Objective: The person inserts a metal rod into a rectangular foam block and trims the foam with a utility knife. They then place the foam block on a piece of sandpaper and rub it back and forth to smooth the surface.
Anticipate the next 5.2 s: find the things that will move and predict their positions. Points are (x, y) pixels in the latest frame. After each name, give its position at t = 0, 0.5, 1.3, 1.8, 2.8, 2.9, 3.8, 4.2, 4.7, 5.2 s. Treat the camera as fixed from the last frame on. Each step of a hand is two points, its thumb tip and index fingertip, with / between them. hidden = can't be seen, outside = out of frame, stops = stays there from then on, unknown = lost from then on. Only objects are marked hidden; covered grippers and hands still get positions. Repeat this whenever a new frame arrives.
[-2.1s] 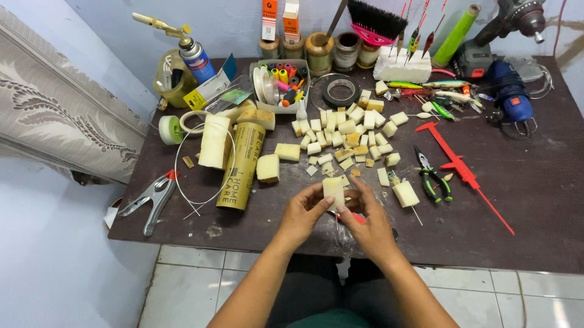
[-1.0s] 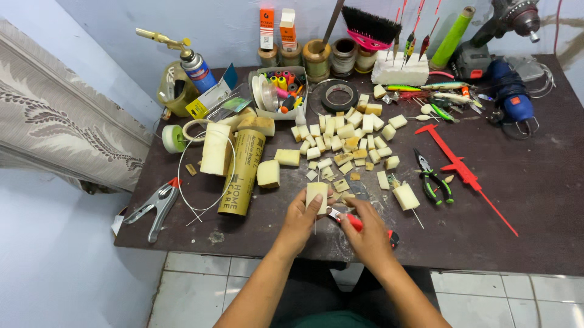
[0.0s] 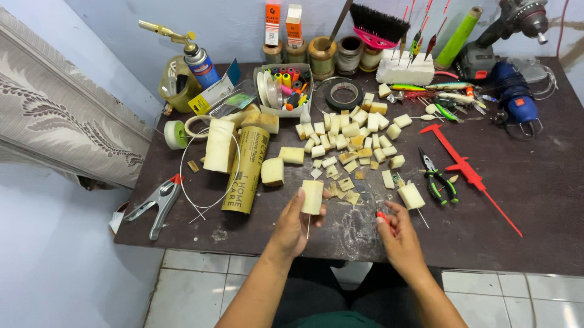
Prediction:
pale foam block on a metal rod: (312, 197) (315, 198) (327, 200) (323, 201) (329, 207) (330, 207) (317, 196) (324, 204) stops
red utility knife: (383, 220) (387, 227) (395, 227) (390, 225) (365, 229) (364, 229) (370, 219) (359, 225) stops
left hand: (301, 190)/(321, 186) (308, 193)/(322, 180) (335, 209)/(331, 183) (321, 196)/(329, 180) (323, 205)/(339, 195) (322, 206)/(338, 198) (306, 185)/(324, 185) (310, 205)/(337, 190) (312, 206)/(333, 191) (315, 206)/(339, 195)
right hand: (379, 221)/(384, 203) (390, 213)/(394, 185) (397, 214)/(386, 203) (396, 211)/(387, 187) (348, 231)/(346, 190) (347, 232)/(343, 193) (356, 218)/(359, 183) (342, 228)/(338, 193) stops

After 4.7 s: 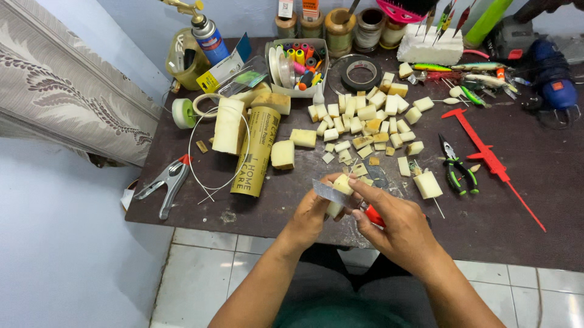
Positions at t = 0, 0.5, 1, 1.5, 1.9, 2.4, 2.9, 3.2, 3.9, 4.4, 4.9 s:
pale foam block on a metal rod: (339, 193) (341, 195) (341, 198) (340, 202) (342, 203) (342, 205) (342, 204) (342, 205) (344, 207) (346, 207) (338, 202)
red utility knife: (374, 214) (376, 215) (376, 217) (376, 220) (376, 219) (375, 220) (375, 224) (378, 227) (380, 228) (377, 225) (388, 211)
left hand: (326, 194)/(348, 178) (329, 194)/(354, 183) (327, 198)/(354, 185) (326, 203)/(354, 185) (331, 201)/(350, 189) (333, 201)/(352, 192) (330, 210)/(351, 191) (328, 213)/(351, 191) (332, 214)/(354, 195) (332, 215)/(358, 199) (330, 195)/(348, 186)
right hand: (357, 216)/(353, 182) (357, 216)/(353, 182) (357, 217)/(353, 185) (357, 219)/(352, 189) (357, 217)/(353, 187) (357, 220)/(353, 188) (357, 223)/(354, 194) (361, 227)/(358, 195) (362, 229)/(355, 199) (358, 226)/(355, 201) (371, 210)/(368, 186)

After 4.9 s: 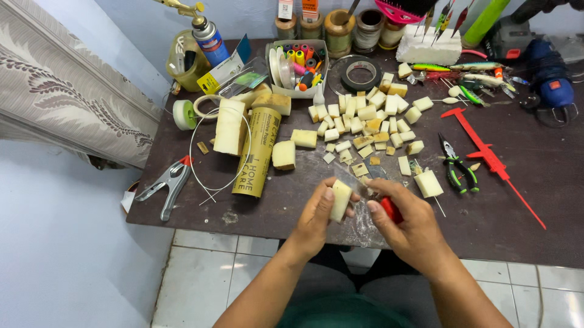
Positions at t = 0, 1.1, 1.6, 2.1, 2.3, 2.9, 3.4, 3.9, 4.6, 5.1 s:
red utility knife: (389, 209) (378, 220) (378, 220) (379, 223) (380, 224) (377, 221) (399, 191) (389, 188) (377, 222) (376, 222)
left hand: (331, 193)/(349, 184) (337, 201)/(348, 182) (334, 200)/(350, 193) (331, 200)/(348, 192) (329, 200)/(350, 192) (337, 201)/(357, 200) (342, 203)/(350, 178) (345, 202)/(349, 177) (327, 198)/(355, 185) (331, 192)/(358, 180)
right hand: (372, 208)/(369, 184) (360, 223)/(356, 183) (360, 221)/(353, 189) (361, 224)/(353, 192) (362, 226)/(354, 192) (358, 221)/(355, 196) (399, 186)/(394, 164) (391, 185)/(389, 148) (359, 223)/(349, 190) (359, 222)/(350, 194)

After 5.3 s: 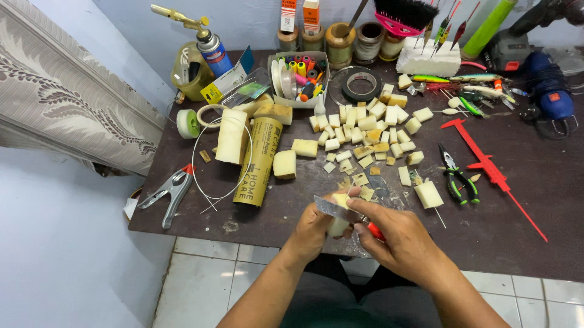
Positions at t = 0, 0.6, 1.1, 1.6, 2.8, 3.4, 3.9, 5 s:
pale foam block on a metal rod: (339, 213) (340, 213) (339, 200) (337, 202) (340, 204) (338, 201) (329, 197) (334, 200)
red utility knife: (376, 231) (377, 224) (388, 199) (375, 227) (370, 221) (381, 191) (392, 205) (371, 220)
left hand: (333, 207)/(359, 191) (335, 206)/(354, 191) (337, 199)/(343, 182) (324, 207)/(335, 190) (336, 205)/(340, 192) (333, 201)/(331, 177) (343, 209)/(326, 186) (328, 197)/(336, 184)
right hand: (357, 230)/(351, 205) (360, 225)/(354, 203) (389, 192)/(383, 164) (357, 227)/(349, 189) (351, 222)/(349, 197) (381, 196)/(374, 180) (389, 188)/(391, 155) (352, 223)/(343, 189)

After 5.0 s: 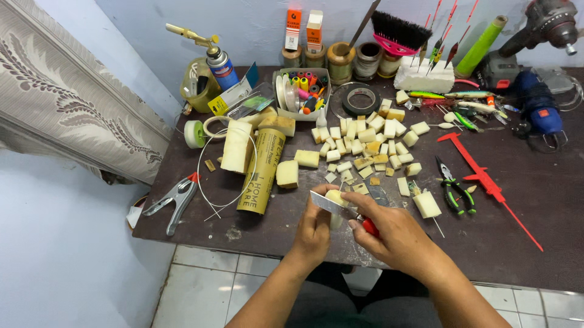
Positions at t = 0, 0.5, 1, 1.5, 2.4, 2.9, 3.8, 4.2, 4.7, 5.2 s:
red utility knife: (370, 225) (374, 224) (372, 225) (370, 226) (392, 207) (394, 214) (367, 229) (364, 225) (378, 212) (368, 224)
right hand: (351, 228)/(343, 195) (358, 223)/(347, 189) (356, 227)/(346, 197) (352, 226)/(348, 202) (391, 191)/(383, 172) (391, 193)/(386, 170) (351, 230)/(347, 204) (348, 223)/(348, 205) (363, 208)/(359, 187) (351, 224)/(345, 196)

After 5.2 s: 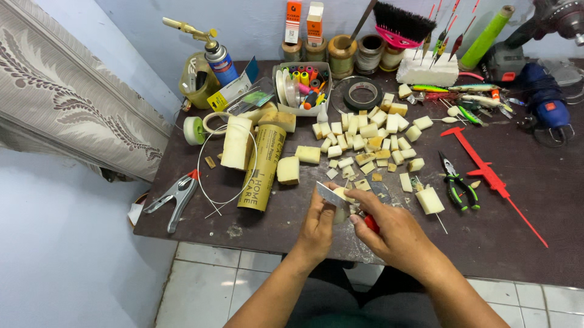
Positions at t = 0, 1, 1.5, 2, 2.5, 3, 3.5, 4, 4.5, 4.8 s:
pale foam block on a metal rod: (340, 203) (325, 190) (325, 183) (329, 184) (353, 195) (363, 189) (350, 201) (335, 199) (317, 192) (313, 194)
red utility knife: (370, 222) (393, 215) (397, 216) (383, 228) (377, 223) (392, 219) (381, 220) (383, 211) (378, 212) (372, 204)
left hand: (332, 201)/(339, 189) (314, 180)/(331, 183) (317, 180)/(320, 178) (339, 195)/(320, 185) (353, 218)/(344, 202) (330, 199)/(343, 183) (344, 198)/(349, 184) (329, 184)/(342, 181) (307, 181)/(322, 176) (304, 182)/(317, 177)
right hand: (353, 222)/(347, 194) (386, 185)/(382, 177) (393, 190)/(390, 170) (379, 196)/(366, 188) (366, 189)/(364, 181) (380, 190)/(379, 177) (362, 196)/(362, 183) (388, 200)/(377, 200) (361, 206)/(368, 198) (355, 200)/(364, 193)

